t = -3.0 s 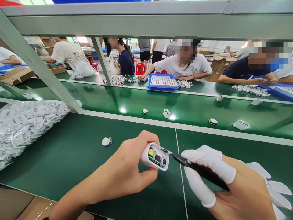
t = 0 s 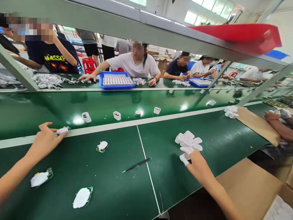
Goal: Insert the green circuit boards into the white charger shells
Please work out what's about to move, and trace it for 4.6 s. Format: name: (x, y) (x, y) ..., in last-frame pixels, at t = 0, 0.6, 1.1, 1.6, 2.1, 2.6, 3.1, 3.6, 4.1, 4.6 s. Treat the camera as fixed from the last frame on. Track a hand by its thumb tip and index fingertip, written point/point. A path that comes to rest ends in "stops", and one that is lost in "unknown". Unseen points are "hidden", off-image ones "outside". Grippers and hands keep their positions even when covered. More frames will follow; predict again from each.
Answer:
green circuit board with white paste: (138, 113) (134, 113) (141, 144) (141, 144) (139, 143) (140, 152) outside outside outside outside
white charger shell: hidden hidden hidden (183, 163) outside outside outside outside outside outside
right hand: (180, 154)/(175, 150) (128, 115)/(130, 113) (170, 154)/(168, 144) (178, 164)/(177, 165) (141, 152)/(132, 148) (134, 160)/(133, 151) outside/(141, 209) outside outside outside

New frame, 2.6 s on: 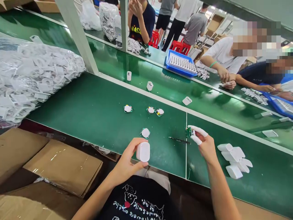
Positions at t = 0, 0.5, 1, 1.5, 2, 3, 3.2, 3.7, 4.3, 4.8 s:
green circuit board with white paste: (190, 132) (195, 169) (185, 168) (179, 163) (178, 163) (174, 158) (174, 157) (172, 157) (170, 155) (167, 155)
white charger shell: (143, 152) (186, 181) (175, 160) (175, 157) (176, 159) (176, 154) (177, 155) (174, 154) (173, 154) (170, 153)
left hand: (147, 160)/(145, 143) (192, 185)/(194, 166) (173, 166)/(181, 150) (175, 163)/(180, 148) (175, 162)/(181, 148) (173, 160)/(180, 149) (177, 160)/(181, 148) (178, 161)/(176, 148) (172, 157)/(173, 147) (170, 154)/(170, 147)
right hand: (189, 133)/(187, 128) (211, 180)/(206, 161) (191, 179)/(194, 160) (184, 174)/(185, 157) (178, 170)/(181, 159) (175, 161)/(178, 144) (172, 158)/(177, 143) (173, 160)/(179, 149) (168, 159)/(177, 147) (166, 159)/(176, 149)

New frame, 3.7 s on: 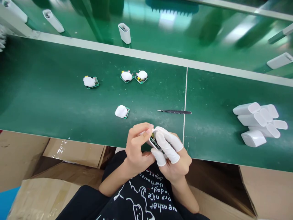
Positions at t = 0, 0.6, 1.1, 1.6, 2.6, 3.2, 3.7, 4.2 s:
black tweezers: (175, 112) (175, 112) (175, 112) (175, 112) (171, 142) (171, 141) (169, 140) (179, 140)
green circuit board with white paste: (155, 140) (153, 137) (148, 138) (148, 137) (148, 139) (150, 138) (152, 139) (149, 137)
white charger shell: (154, 139) (153, 137) (148, 138) (148, 136) (148, 138) (150, 137) (152, 138) (150, 137)
left hand: (163, 145)/(153, 132) (157, 139)/(149, 129) (151, 136)/(144, 131) (157, 135)/(149, 132) (147, 133)/(148, 131) (150, 133)/(150, 132) (151, 134)/(152, 134) (153, 134)/(150, 132)
right hand: (155, 146)/(158, 133) (148, 145)/(156, 128) (145, 144)/(151, 133) (164, 124)/(165, 111) (172, 140)/(170, 138) (171, 140)/(170, 137) (167, 138)/(166, 137) (175, 138)/(173, 137)

